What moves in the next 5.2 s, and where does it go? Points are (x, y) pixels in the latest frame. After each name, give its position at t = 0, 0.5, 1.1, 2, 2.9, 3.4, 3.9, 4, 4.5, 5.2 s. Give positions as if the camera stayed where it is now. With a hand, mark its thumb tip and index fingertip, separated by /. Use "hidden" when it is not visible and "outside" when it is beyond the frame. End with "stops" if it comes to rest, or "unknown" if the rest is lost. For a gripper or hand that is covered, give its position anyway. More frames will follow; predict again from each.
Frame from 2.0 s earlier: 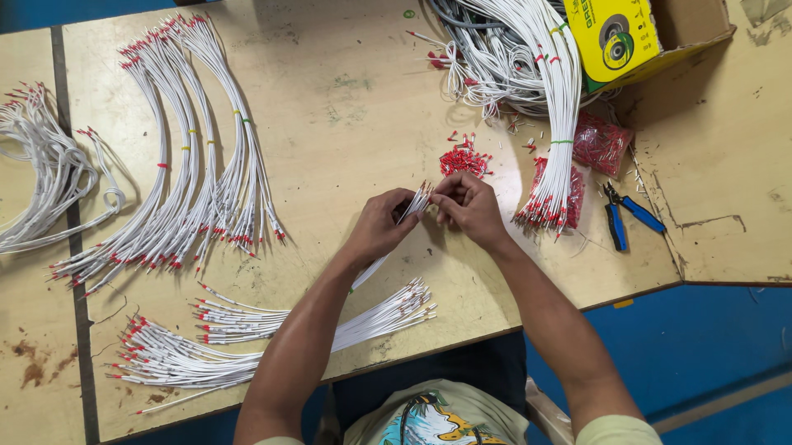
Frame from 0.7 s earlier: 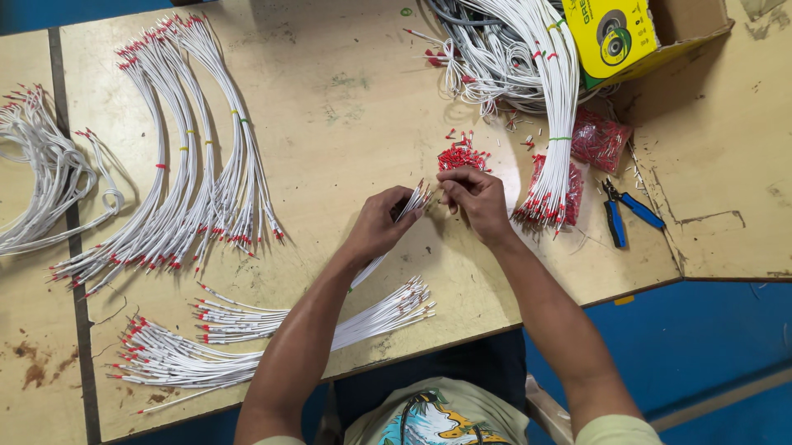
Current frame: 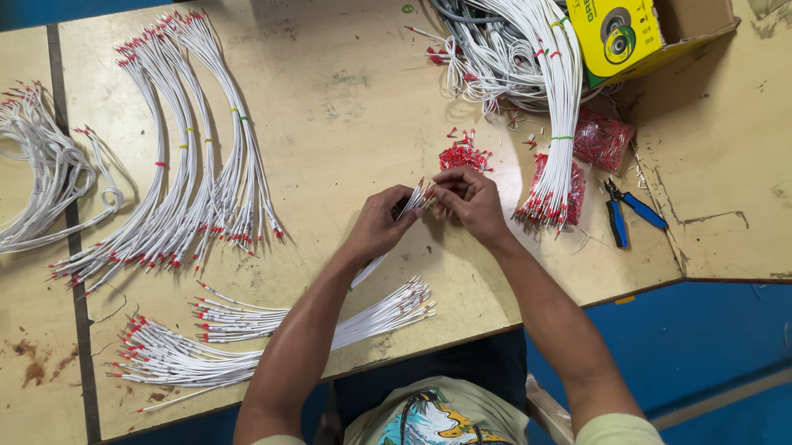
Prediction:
right hand: (440, 192)/(438, 182) (458, 202)/(466, 196) (446, 189)/(448, 182) (441, 191)/(437, 190) (471, 193)/(479, 189) (462, 190)/(467, 184) (484, 189)/(483, 181) (479, 195)/(479, 186) (461, 192)/(469, 190) (446, 189)/(442, 186)

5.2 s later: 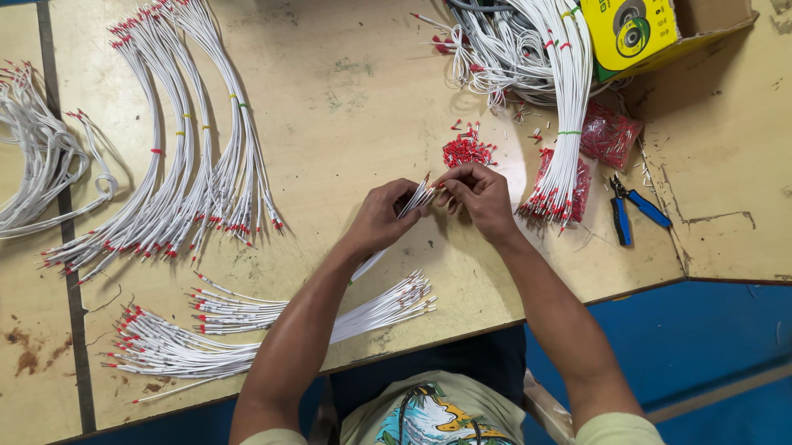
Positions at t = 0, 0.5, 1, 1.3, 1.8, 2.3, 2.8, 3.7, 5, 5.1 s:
right hand: (448, 183)/(444, 180) (444, 186)/(441, 182) (442, 189)/(446, 175) (439, 193)/(440, 177) (458, 174)/(460, 164) (474, 182)/(486, 181) (456, 179)/(453, 170) (441, 187)/(440, 183) (444, 177)/(440, 171) (443, 177)/(440, 172)

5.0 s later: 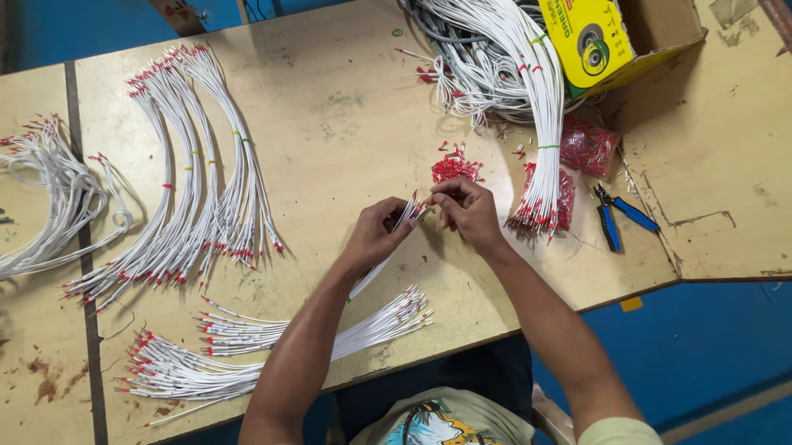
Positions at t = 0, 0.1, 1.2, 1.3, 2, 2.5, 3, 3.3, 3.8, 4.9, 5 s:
right hand: (438, 196)/(435, 190) (437, 196)/(434, 191) (427, 206)/(429, 203) (429, 205)/(427, 199) (456, 189)/(464, 186) (449, 191)/(446, 178) (435, 194)/(433, 191) (435, 195)/(434, 191) (432, 200)/(431, 197) (449, 195)/(455, 192) (449, 195)/(456, 192)

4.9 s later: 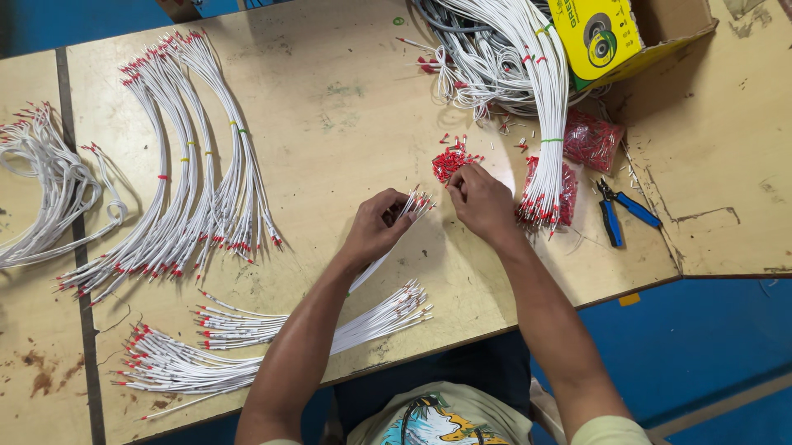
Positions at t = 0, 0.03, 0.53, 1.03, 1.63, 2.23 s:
right hand: (449, 189)/(456, 186) (449, 189)/(456, 185) (441, 185)/(442, 182) (440, 189)/(435, 186) (459, 174)/(460, 171) (453, 184)/(461, 182)

